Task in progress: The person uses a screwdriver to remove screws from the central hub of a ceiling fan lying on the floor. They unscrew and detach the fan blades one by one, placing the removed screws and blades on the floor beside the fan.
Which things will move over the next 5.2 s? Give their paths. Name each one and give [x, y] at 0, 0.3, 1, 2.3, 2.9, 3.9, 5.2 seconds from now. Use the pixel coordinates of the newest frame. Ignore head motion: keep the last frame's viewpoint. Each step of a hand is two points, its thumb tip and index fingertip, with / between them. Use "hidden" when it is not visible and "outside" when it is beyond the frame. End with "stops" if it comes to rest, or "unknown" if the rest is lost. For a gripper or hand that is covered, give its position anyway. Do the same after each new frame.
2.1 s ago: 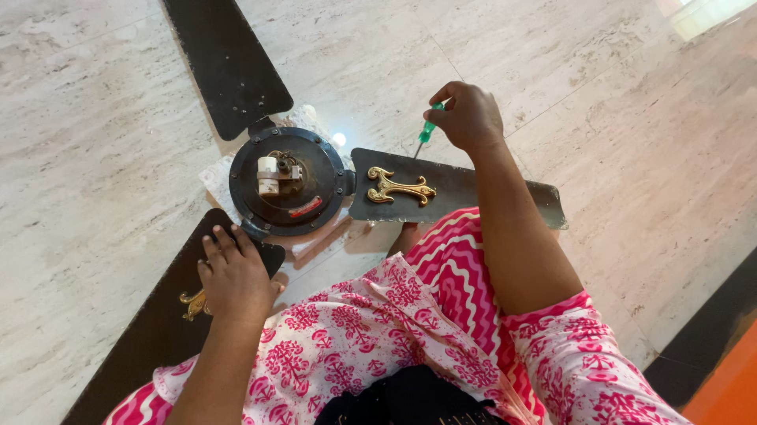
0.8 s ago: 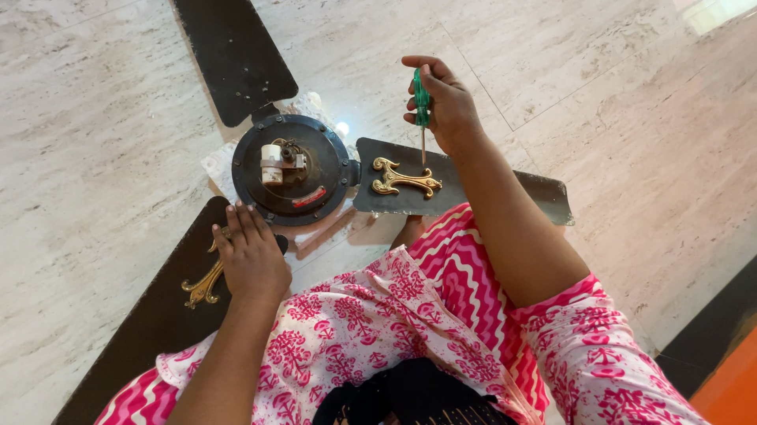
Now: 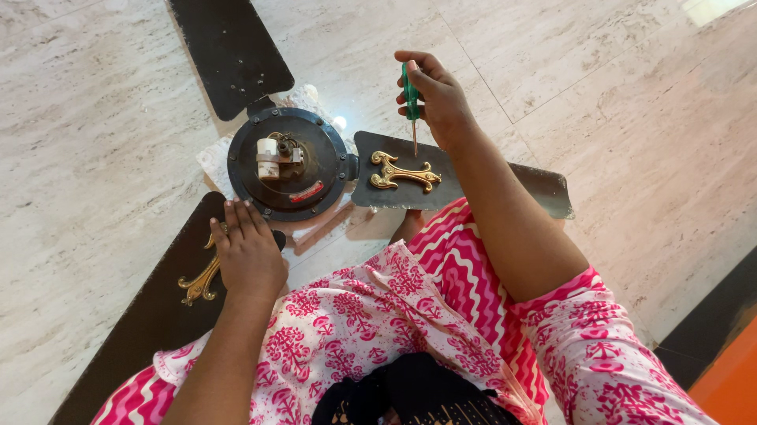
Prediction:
green-handled screwdriver: [412, 106] [412, 109] [400, 86] [300, 93] [300, 94] [307, 98] [367, 83]
left hand: [271, 252]/[247, 205] [269, 250]/[247, 204] [270, 246]/[249, 202] [260, 251]/[241, 205] [255, 253]/[243, 209] [255, 257]/[245, 212] [270, 234]/[257, 205]
right hand: [411, 65]/[397, 58] [410, 66]/[396, 63] [399, 73]/[384, 76] [288, 98]/[296, 94] [286, 97]/[299, 96] [296, 102]/[310, 101] [334, 64]/[350, 63]

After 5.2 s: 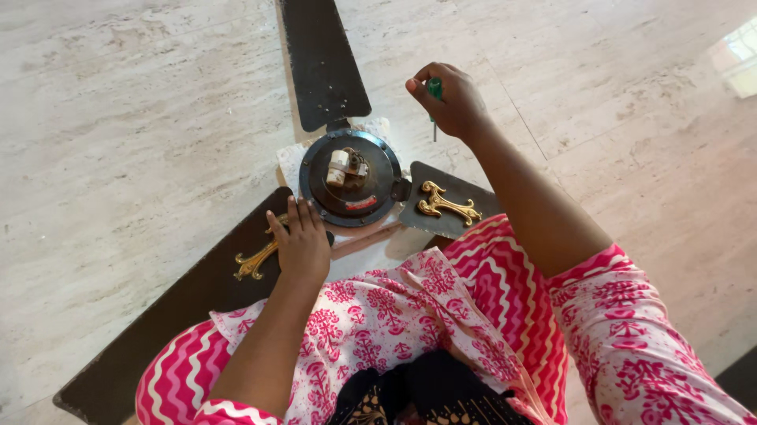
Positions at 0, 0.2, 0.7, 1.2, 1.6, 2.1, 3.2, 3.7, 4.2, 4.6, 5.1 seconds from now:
green-handled screwdriver: [434, 104] [427, 132] [415, 141] [413, 150] [410, 148] [411, 152] [400, 165] [407, 164] [413, 148] [413, 162] [416, 148]
left hand: [317, 232]/[309, 203] [315, 231]/[308, 201] [316, 234]/[309, 198] [316, 235]/[309, 197] [318, 234]/[309, 197] [318, 236]/[309, 196] [318, 234]/[310, 195] [318, 236]/[310, 196] [335, 242]/[311, 191] [342, 243]/[313, 193] [344, 240]/[313, 192]
right hand: [408, 83]/[420, 84] [412, 127]/[420, 127] [407, 148]/[414, 126] [398, 145]/[428, 134] [396, 151]/[418, 139] [411, 153]/[410, 138] [399, 165]/[398, 157] [401, 128]/[419, 125] [402, 141]/[412, 129] [403, 124]/[429, 135] [410, 154]/[410, 136]

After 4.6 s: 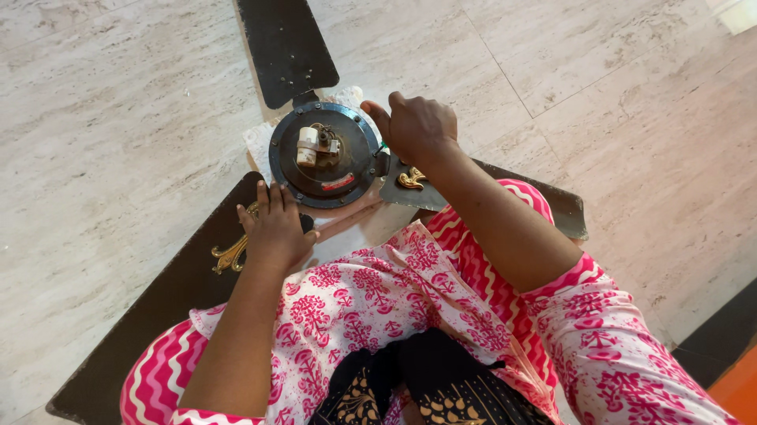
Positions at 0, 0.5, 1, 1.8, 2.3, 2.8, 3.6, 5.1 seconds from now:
green-handled screwdriver: [383, 145] [384, 130] [377, 140] [382, 131] [387, 127] [391, 135] [381, 136] [372, 141]
left hand: [318, 235]/[282, 186] [319, 232]/[283, 185] [319, 230]/[282, 185] [319, 231]/[282, 186] [317, 230]/[283, 183] [318, 230]/[284, 184] [353, 171]/[347, 147] [319, 174]/[316, 144]
right hand: [369, 106]/[398, 116] [379, 137]/[376, 118] [363, 129]/[359, 107] [386, 125]/[380, 107] [391, 117]/[382, 103] [369, 126]/[385, 102] [365, 139]/[368, 115] [373, 132]/[367, 118]

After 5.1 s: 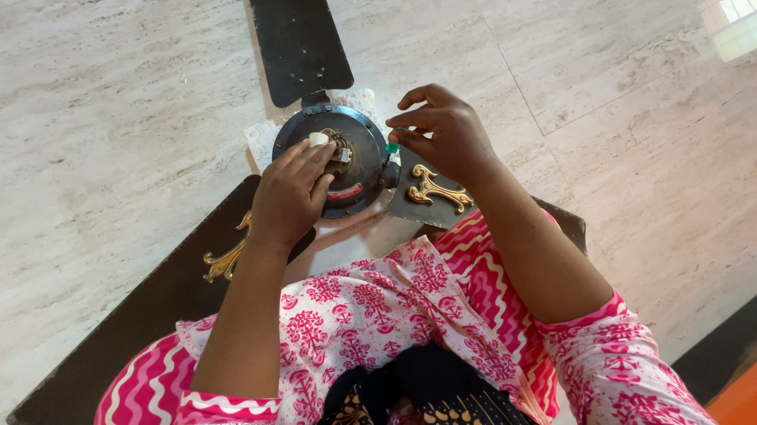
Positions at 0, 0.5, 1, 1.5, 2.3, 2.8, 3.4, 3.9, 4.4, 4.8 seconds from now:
left hand: [331, 176]/[332, 144] [330, 178]/[331, 144] [330, 177]/[330, 142] [330, 178]/[330, 143] [331, 179]/[331, 144] [329, 177]/[331, 143] [330, 177]/[330, 143] [328, 178]/[330, 144] [337, 172]/[336, 139] [400, 148]/[402, 114]
right hand: [394, 137]/[390, 122] [390, 133]/[395, 119] [392, 132]/[391, 111] [393, 135]/[390, 114] [398, 135]/[392, 122] [390, 131]/[391, 120] [401, 136]/[395, 121] [398, 130]/[400, 119] [402, 133]/[397, 121] [408, 148]/[405, 143]

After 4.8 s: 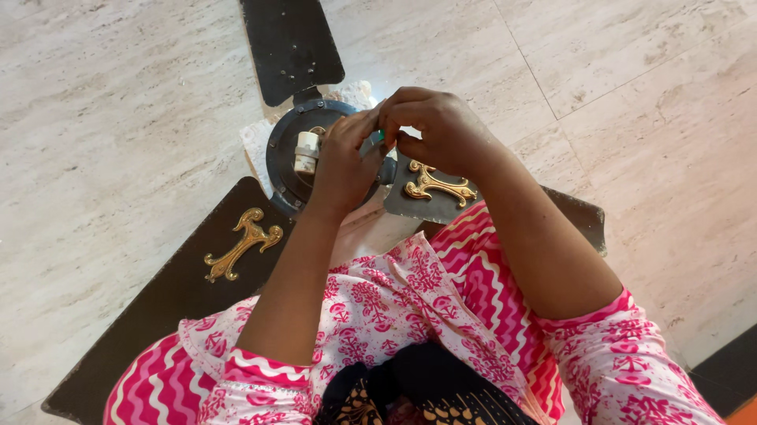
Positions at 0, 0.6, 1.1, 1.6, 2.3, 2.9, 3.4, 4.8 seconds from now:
green-handled screwdriver: [383, 137] [386, 135] [386, 129] [384, 138] [381, 142] [290, 177] [228, 205] [300, 220]
small dark screw: hidden hidden hidden hidden hidden [377, 166] hidden [409, 109]
left hand: [389, 142]/[389, 105] [388, 146]/[381, 93] [395, 147]/[375, 90] [392, 151]/[377, 94] [385, 154]/[374, 100] [298, 190]/[261, 140] [234, 211]/[197, 178] [311, 226]/[269, 173]
right hand: [394, 142]/[389, 138] [388, 146]/[382, 129] [380, 137]/[391, 121] [379, 137]/[393, 124] [387, 147]/[382, 125] [381, 165]/[379, 147] [404, 111]/[402, 105] [298, 226]/[309, 208]

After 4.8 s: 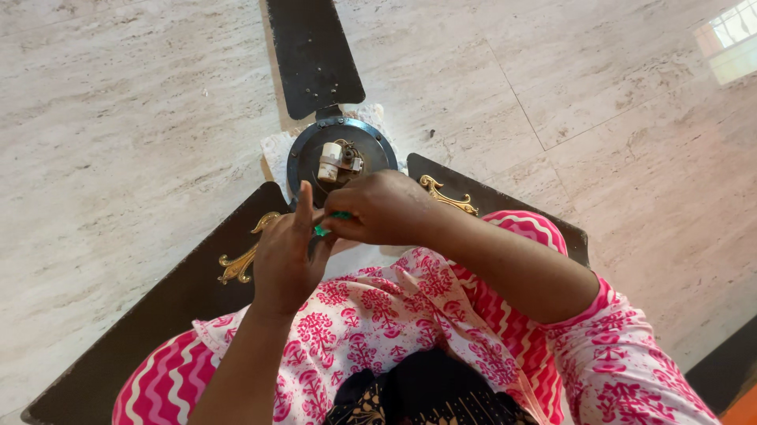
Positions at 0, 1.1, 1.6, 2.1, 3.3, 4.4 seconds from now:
green-handled screwdriver: [325, 227] [402, 178] [400, 178] [402, 175] [395, 175] [391, 175]
left hand: [332, 234]/[303, 181] [264, 204]/[227, 171] [264, 205]/[228, 172] stops
right hand: [324, 231]/[333, 217] [396, 157]/[419, 162] [397, 152]/[418, 162] [398, 147]/[418, 157] [403, 179]/[388, 164] [389, 168]/[385, 158]

